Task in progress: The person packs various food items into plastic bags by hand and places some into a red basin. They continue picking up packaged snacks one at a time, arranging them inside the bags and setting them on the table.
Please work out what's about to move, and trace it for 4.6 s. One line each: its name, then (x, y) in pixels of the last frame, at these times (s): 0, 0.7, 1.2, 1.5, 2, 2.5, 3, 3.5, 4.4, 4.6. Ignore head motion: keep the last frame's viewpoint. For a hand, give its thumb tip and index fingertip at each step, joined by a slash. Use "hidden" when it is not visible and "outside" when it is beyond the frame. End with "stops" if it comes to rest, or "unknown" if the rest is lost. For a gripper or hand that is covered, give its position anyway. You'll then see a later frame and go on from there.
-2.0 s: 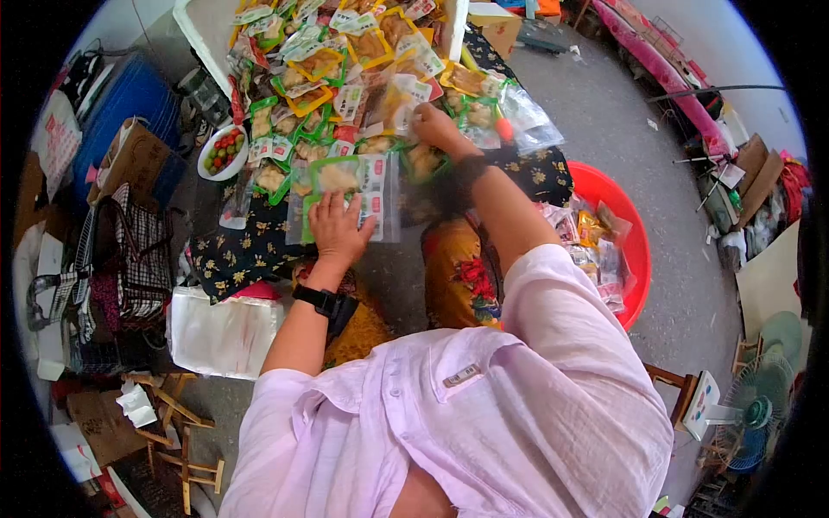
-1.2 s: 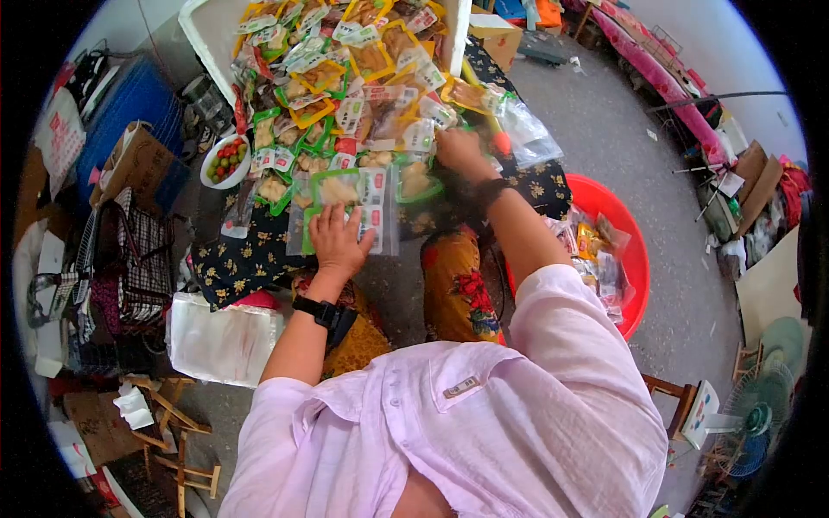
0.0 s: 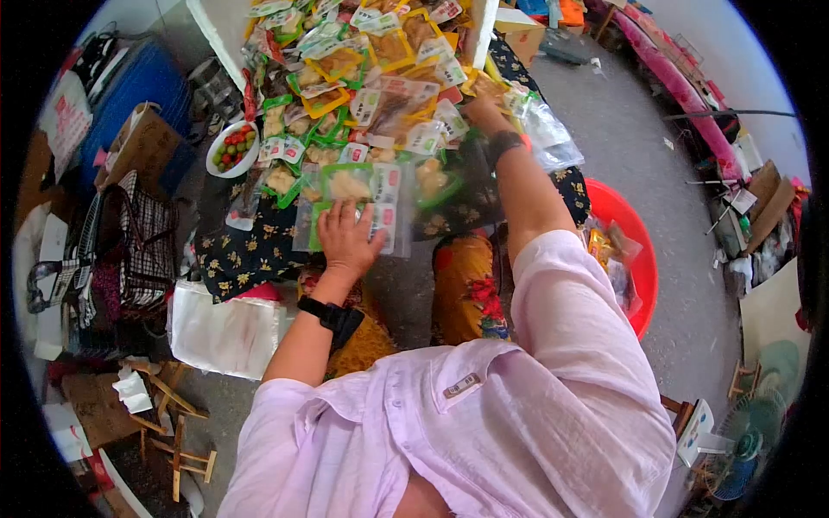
small green-edged snack packet: hidden (485, 96) (480, 127) (480, 127) hidden hidden hidden hidden hidden hidden
yellow snack packet with white label: (417, 137) (417, 137) (412, 130) (409, 125) (405, 118) (414, 101) (414, 101) (414, 101) hidden hidden
right hand: (455, 104)/(454, 97) (512, 79)/(514, 73) (385, 103)/(391, 89) (365, 135)/(377, 116) (414, 112)/(422, 107) (378, 128)/(388, 117) (365, 147)/(376, 124) (367, 130)/(381, 121) (362, 118)/(365, 108) (390, 99)/(397, 94)

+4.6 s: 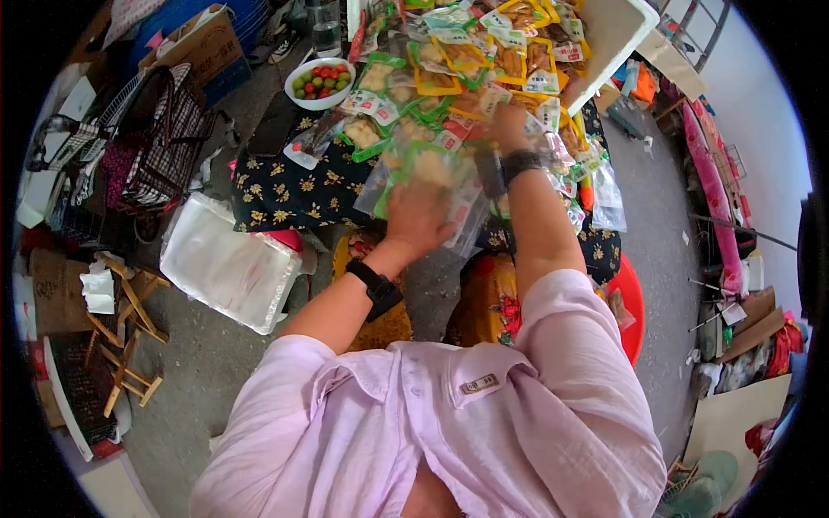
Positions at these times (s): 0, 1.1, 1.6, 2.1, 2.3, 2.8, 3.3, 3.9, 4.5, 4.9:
green-edged packet of pale sliced food: hidden hidden hidden outside outside outside outside outside outside (442, 49)
red and white snack packet: hidden (421, 35) (421, 35) (421, 35) (421, 35) (421, 35) (427, 58) (419, 61) (419, 61) hidden
right hand: (489, 106)/(496, 104) (501, 126)/(499, 113) (530, 123)/(535, 117) (497, 111)/(498, 105) (493, 94)/(499, 89) (420, 84)/(426, 71) (451, 92)/(457, 93) (425, 23)/(423, 20) (432, 16)/(433, 14) (453, 69)/(456, 61)

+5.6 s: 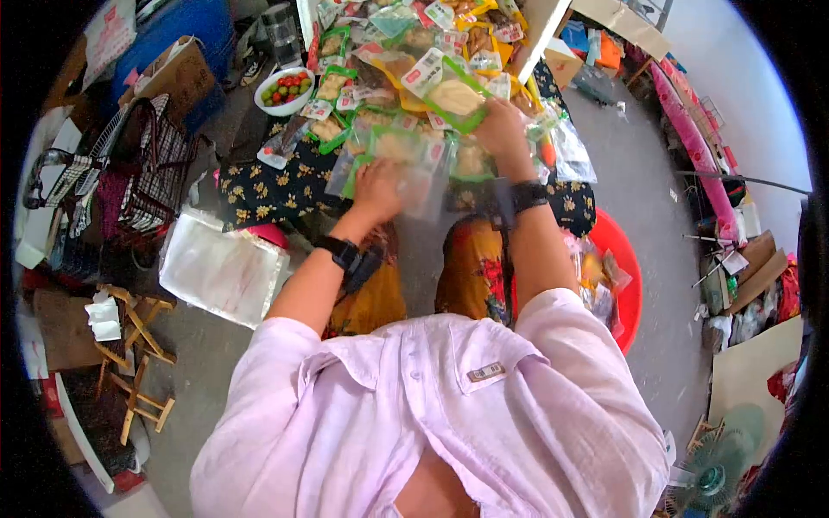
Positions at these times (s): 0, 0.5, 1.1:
green-edged packet of pale sliced food: (447, 92) (433, 197) (461, 216)
left hand: (415, 187)/(404, 167) (428, 193)/(455, 197) (458, 213)/(464, 205)
right hand: (483, 103)/(477, 99) (459, 233)/(454, 222) (484, 234)/(478, 222)

